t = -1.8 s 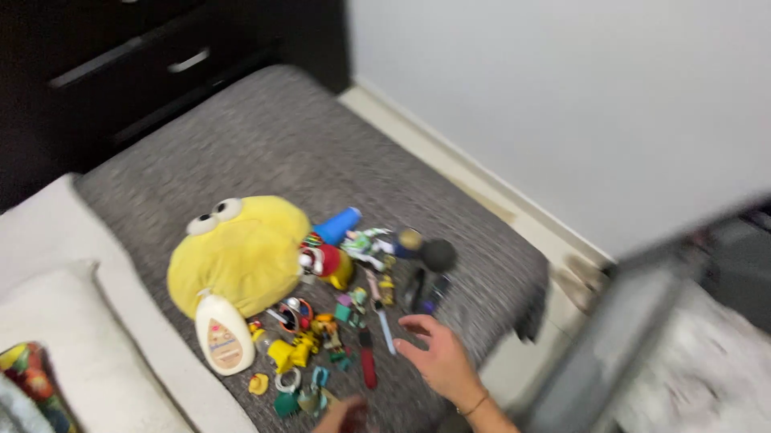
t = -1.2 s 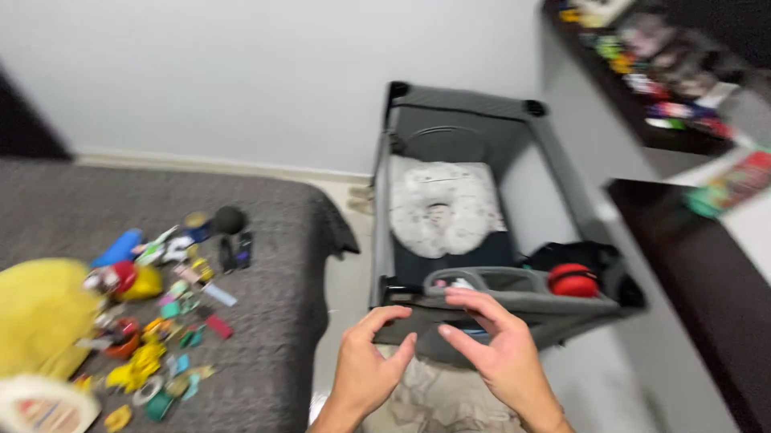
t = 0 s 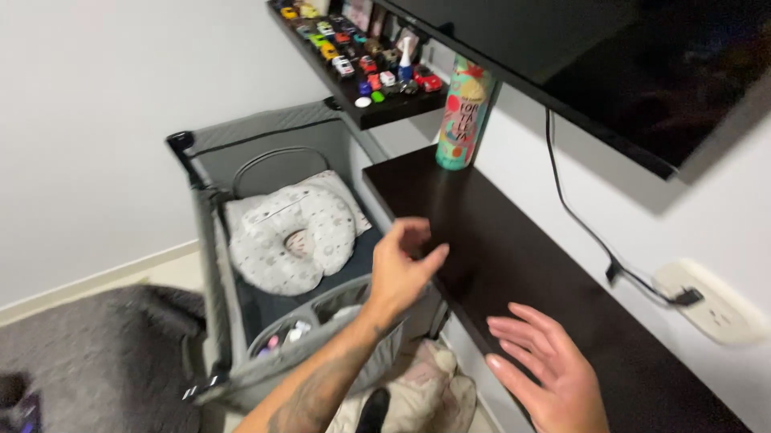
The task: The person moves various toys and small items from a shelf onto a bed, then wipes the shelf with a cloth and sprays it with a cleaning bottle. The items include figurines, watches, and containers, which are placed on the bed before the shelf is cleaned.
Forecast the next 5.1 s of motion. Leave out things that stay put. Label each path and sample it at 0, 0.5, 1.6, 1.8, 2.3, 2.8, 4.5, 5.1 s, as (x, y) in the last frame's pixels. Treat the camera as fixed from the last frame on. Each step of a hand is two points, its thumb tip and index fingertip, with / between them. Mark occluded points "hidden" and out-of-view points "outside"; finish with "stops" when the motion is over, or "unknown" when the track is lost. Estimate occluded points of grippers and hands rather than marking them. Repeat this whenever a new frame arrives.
colorful cylindrical canister: (464, 115) (472, 117) (475, 268) (493, 339) outside outside outside outside
left hand: (444, 249)/(429, 230) (485, 151)/(447, 112) (472, 330)/(444, 255) (490, 413)/(441, 327) outside outside unknown

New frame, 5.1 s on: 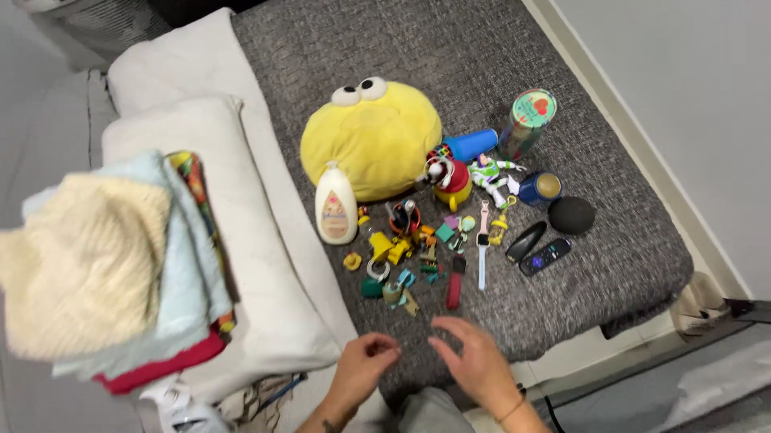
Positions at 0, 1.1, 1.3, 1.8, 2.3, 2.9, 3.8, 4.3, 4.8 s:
off-white cleaning cloth: (255, 397) (255, 397) (256, 391) (233, 400) outside outside hidden outside outside
left hand: (396, 354)/(398, 350) outside/(270, 423) (272, 431)/(275, 406) (228, 420)/(236, 398) outside outside outside outside outside
right hand: (430, 344)/(430, 324) outside outside outside outside outside outside outside outside

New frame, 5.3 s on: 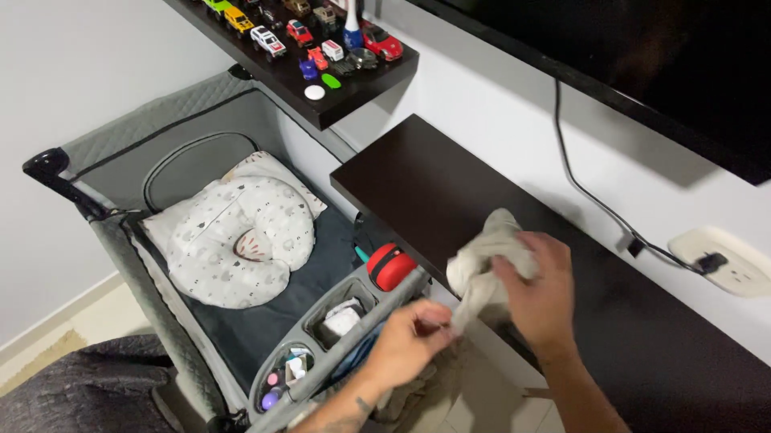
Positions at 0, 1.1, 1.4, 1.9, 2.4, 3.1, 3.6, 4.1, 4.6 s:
off-white cleaning cloth: (488, 267) (440, 197) (420, 162) (539, 251) (731, 404) outside (751, 432) outside (523, 306)
left hand: (451, 337)/(449, 321) (391, 247)/(380, 239) (406, 266)/(368, 233) (484, 341)/(423, 278) (507, 355)/(460, 300) (527, 381)/(473, 322) (536, 389)/(483, 331) (520, 375)/(465, 324) (455, 310)/(410, 270)
right hand: (491, 269)/(508, 248) (427, 218)/(427, 189) (400, 151)/(401, 133) (522, 233)/(522, 214) (714, 375)/(707, 350) outside/(744, 407) outside/(748, 400) outside (482, 310)/(479, 279)

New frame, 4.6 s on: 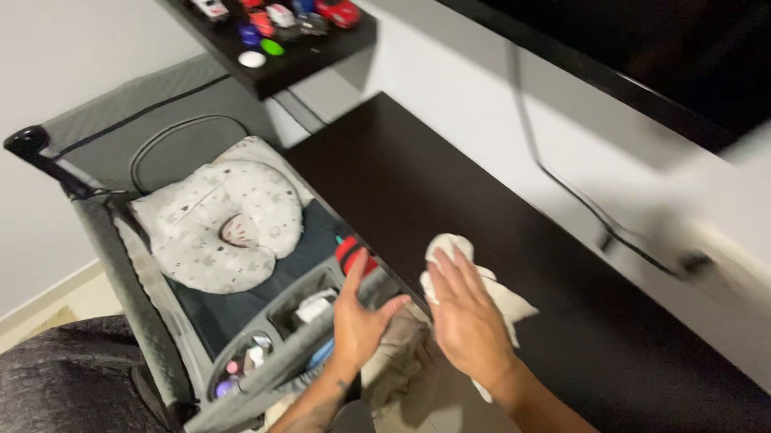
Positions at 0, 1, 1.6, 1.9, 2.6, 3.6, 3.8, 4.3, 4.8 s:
off-white cleaning cloth: (476, 295) (346, 189) (393, 150) (510, 226) outside (461, 290) (371, 205) (388, 139) (323, 169)
left hand: (407, 297)/(364, 251) (374, 261)/(330, 219) (366, 256)/(321, 209) (382, 278)/(350, 241) (483, 398)/(447, 337) (394, 323)/(375, 297) (348, 307)/(335, 288) (308, 299)/(295, 282) (339, 284)/(327, 266)
right hand: (431, 296)/(431, 263) (339, 194)/(317, 182) (365, 138)/(366, 115) (488, 209)/(487, 193) (661, 403)/(682, 386) (413, 322)/(414, 279) (344, 234)/(326, 208) (368, 111)/(384, 112) (294, 189)/(289, 172)

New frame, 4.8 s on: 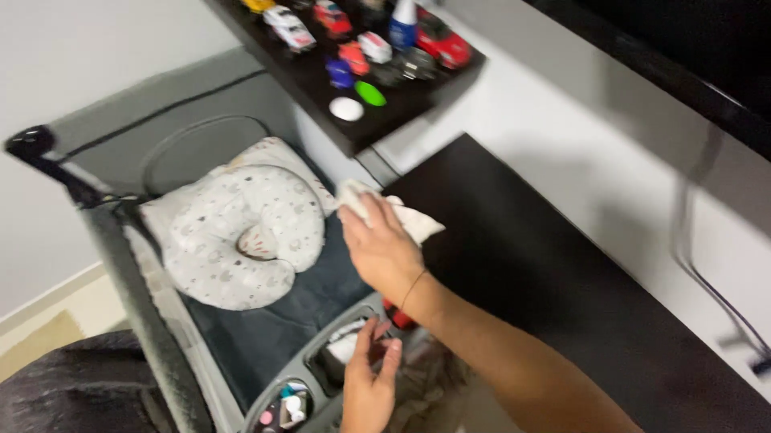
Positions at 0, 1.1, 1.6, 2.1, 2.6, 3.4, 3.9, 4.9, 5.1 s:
off-white cleaning cloth: (385, 214) outside outside outside (622, 346) (434, 195) (467, 276) outside outside
left hand: (397, 345)/(378, 317) outside outside outside (516, 403)/(460, 350) (504, 418)/(454, 344) (501, 419)/(455, 344) outside outside
right hand: (352, 237)/(345, 215) outside outside outside (593, 336)/(605, 302) (417, 194)/(400, 167) (454, 311)/(431, 286) outside outside

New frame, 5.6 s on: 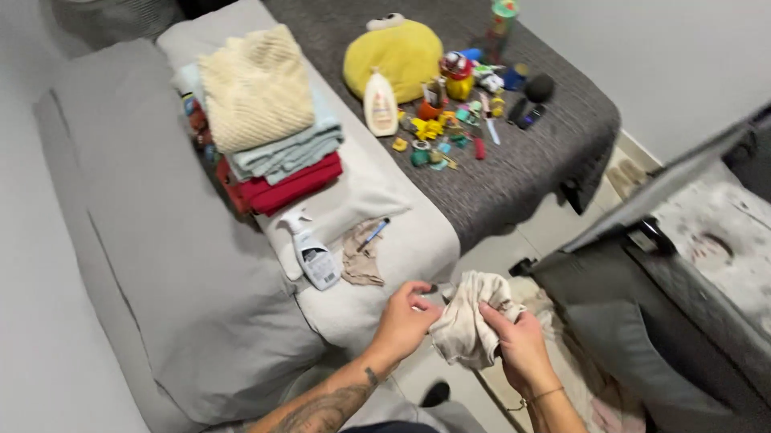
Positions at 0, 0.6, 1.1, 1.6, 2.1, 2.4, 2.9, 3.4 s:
off-white cleaning cloth: (475, 315) (405, 231) (405, 231) (405, 231) (405, 231) (405, 231) hidden hidden
white spray bottle: (312, 255) (312, 255) (328, 260) (395, 251) outside outside outside outside
left hand: (439, 310)/(434, 290) (310, 263)/(303, 259) (328, 235)/(320, 232) (402, 245)/(393, 249) outside/(619, 415) outside outside outside
right hand: (480, 304)/(475, 297) (405, 268)/(406, 263) (359, 293)/(359, 288) (394, 300)/(430, 276) (600, 421)/(632, 402) outside outside outside

